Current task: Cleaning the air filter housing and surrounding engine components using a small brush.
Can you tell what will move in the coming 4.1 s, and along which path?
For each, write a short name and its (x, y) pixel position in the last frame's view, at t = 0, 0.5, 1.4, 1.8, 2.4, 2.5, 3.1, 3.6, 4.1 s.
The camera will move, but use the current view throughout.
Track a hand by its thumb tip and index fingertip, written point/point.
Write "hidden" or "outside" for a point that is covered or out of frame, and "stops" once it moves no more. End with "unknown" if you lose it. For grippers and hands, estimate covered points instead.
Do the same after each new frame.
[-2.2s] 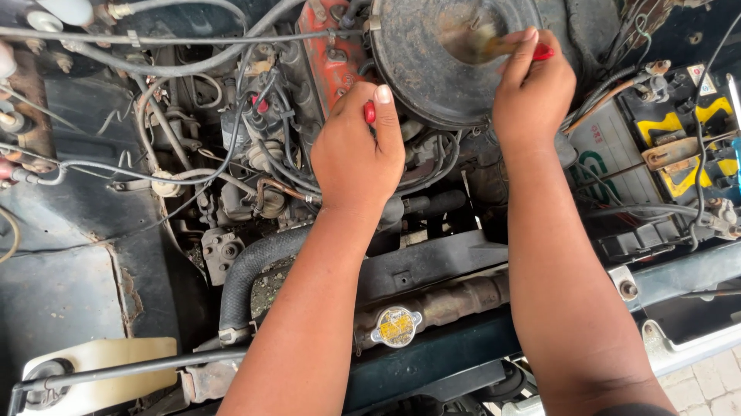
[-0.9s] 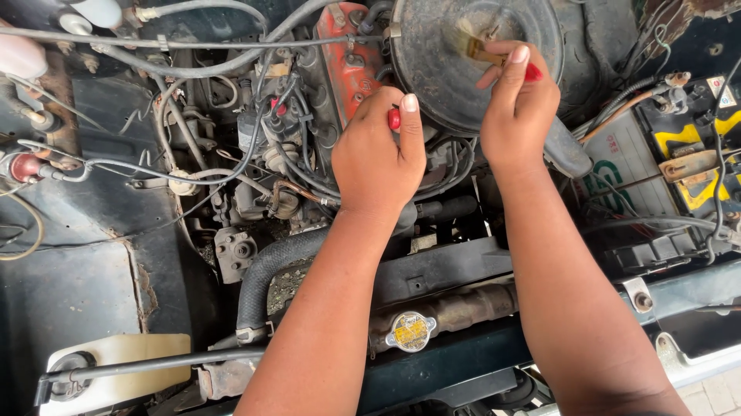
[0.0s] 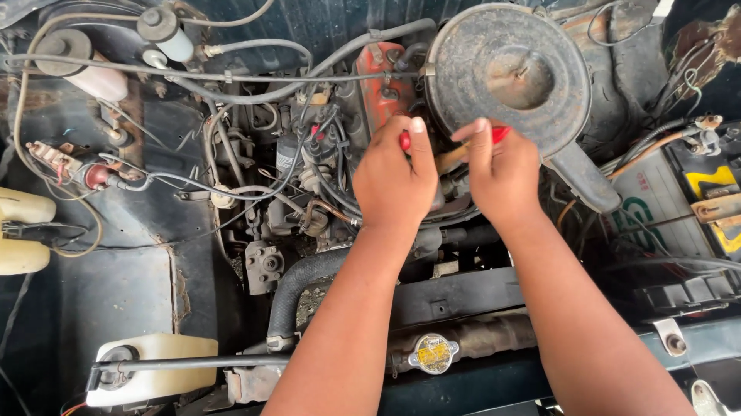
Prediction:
small paintbrush with red-tipped wooden handle: (463, 150) (447, 155) (459, 159) (457, 163) (456, 159) (459, 156) (434, 169) (433, 182) (435, 184)
small red-handled tool: (405, 141) (378, 140) (358, 138) (368, 139) (373, 141) stops
left hand: (417, 124)/(415, 140) (377, 120)/(393, 116) (355, 122)/(378, 118) (367, 122)/(389, 118) (374, 122)/(394, 119) stops
right hand: (486, 124)/(458, 140) (455, 131)/(451, 160) (468, 126)/(469, 162) (452, 137)/(470, 169) (453, 137)/(462, 159) (461, 129)/(462, 145) (422, 151)/(430, 186) (426, 157)/(426, 192) (427, 162)/(429, 190)

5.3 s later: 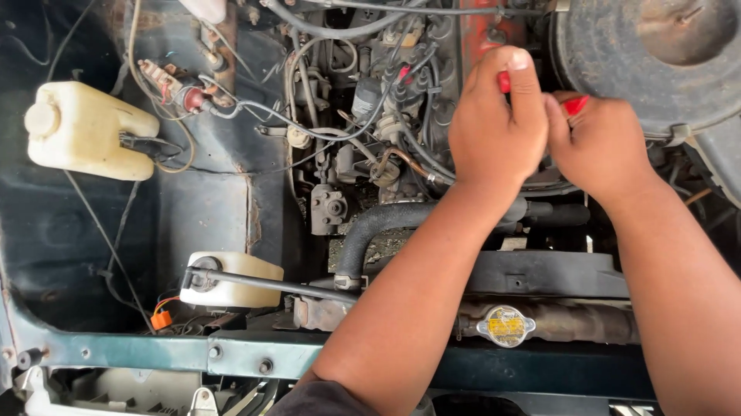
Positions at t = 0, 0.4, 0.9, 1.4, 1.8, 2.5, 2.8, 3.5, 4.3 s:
small paintbrush with red-tipped wooden handle: (560, 118) (566, 112) (563, 115) (568, 109) (554, 120) (558, 109) (560, 92) (561, 111) (558, 116)
small red-handled tool: (504, 82) (483, 77) (479, 77) (483, 77) (487, 79) stops
left hand: (518, 61)/(530, 68) (494, 53)/(515, 60) (489, 53)/(513, 62) (495, 53)/(519, 60) (500, 56)/(522, 63) (505, 58)/(524, 66) (507, 55)/(525, 65) (510, 56)/(527, 65) (506, 54)/(522, 62)
right hand: (547, 103)/(572, 140) (579, 81)/(555, 110) (577, 81)/(554, 114) (587, 76)/(558, 106) (566, 84)/(566, 129) (558, 92)/(567, 98) (566, 85)/(557, 93) (568, 88)/(590, 137) (570, 87)/(565, 125)

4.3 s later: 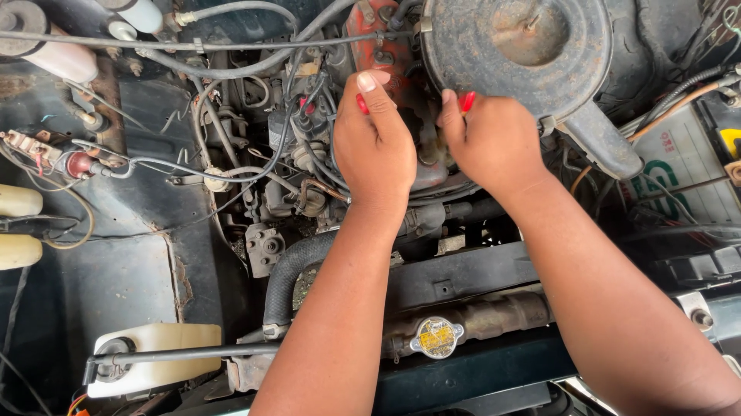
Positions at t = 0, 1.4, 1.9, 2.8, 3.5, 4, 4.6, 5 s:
small paintbrush with red-tipped wooden handle: (445, 125) (451, 115) (451, 127) (433, 138) (424, 145) (434, 137) (438, 106) (455, 139)
right hand: (446, 98)/(455, 132) (449, 97)/(449, 119) (454, 93)/(445, 127) (428, 117)/(431, 168) (413, 133)/(425, 177) (430, 116)/(429, 153) (439, 96)/(433, 109) (448, 106)/(443, 148)

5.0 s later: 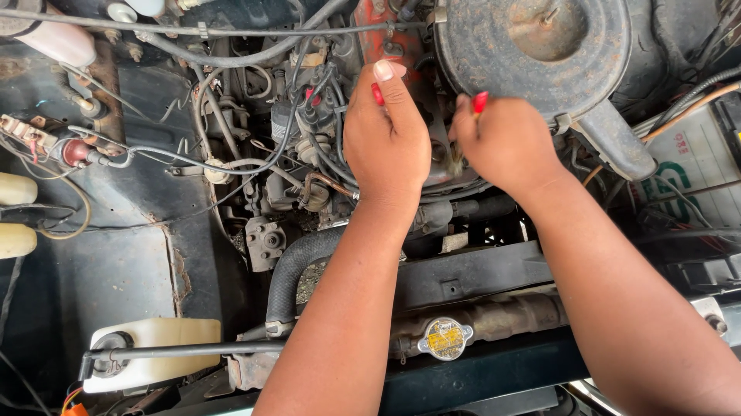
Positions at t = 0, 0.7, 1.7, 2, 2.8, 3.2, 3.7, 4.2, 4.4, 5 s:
small paintbrush with red-tipped wooden handle: (465, 134) (454, 127) (450, 121) (454, 105) (445, 130) (446, 126) (466, 121) (561, 53) (592, 42) (599, 49)
small red-handled tool: (379, 95) (378, 94) (397, 95) (392, 95) (385, 96) (392, 97) (403, 101) (416, 109) stops
left hand: (379, 71)/(404, 75) (382, 70)/(404, 77) (407, 72)/(409, 106) (402, 71)/(407, 112) (391, 63)/(412, 109) (401, 69)/(414, 91) (413, 78)/(417, 116) (429, 86)/(436, 117) (430, 85)/(436, 115) (436, 86)/(442, 104)
right hand: (460, 99)/(452, 144) (453, 105)/(457, 136) (447, 104)/(456, 141) (455, 93)/(442, 111) (440, 113)/(439, 149) (446, 105)/(435, 140) (462, 96)/(457, 129) (581, 46)/(551, 44) (624, 41)/(586, 33) (651, 37)/(581, 37)

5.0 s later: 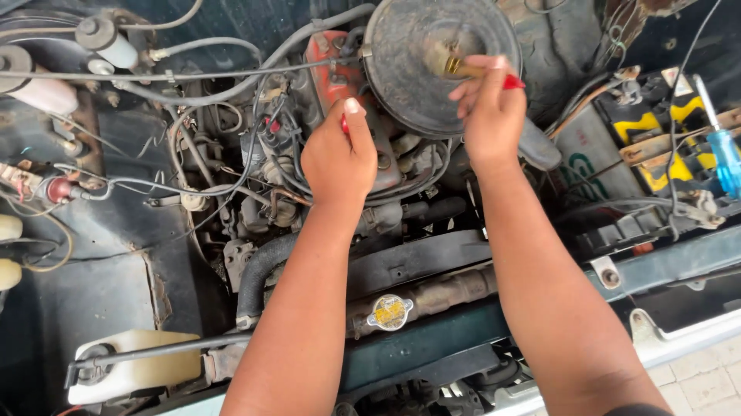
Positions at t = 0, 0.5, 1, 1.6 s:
small paintbrush with red-tipped wooden handle: (475, 72) (485, 228) (482, 229) (482, 238)
small red-handled tool: (345, 125) (372, 147) (325, 315) (332, 319)
left hand: (351, 108)/(367, 122) (380, 126)/(383, 118) (342, 334)/(351, 307) (356, 332)/(346, 297)
right hand: (503, 61)/(464, 64) (481, 249)/(468, 228) (473, 252)/(471, 233) (474, 260)/(474, 245)

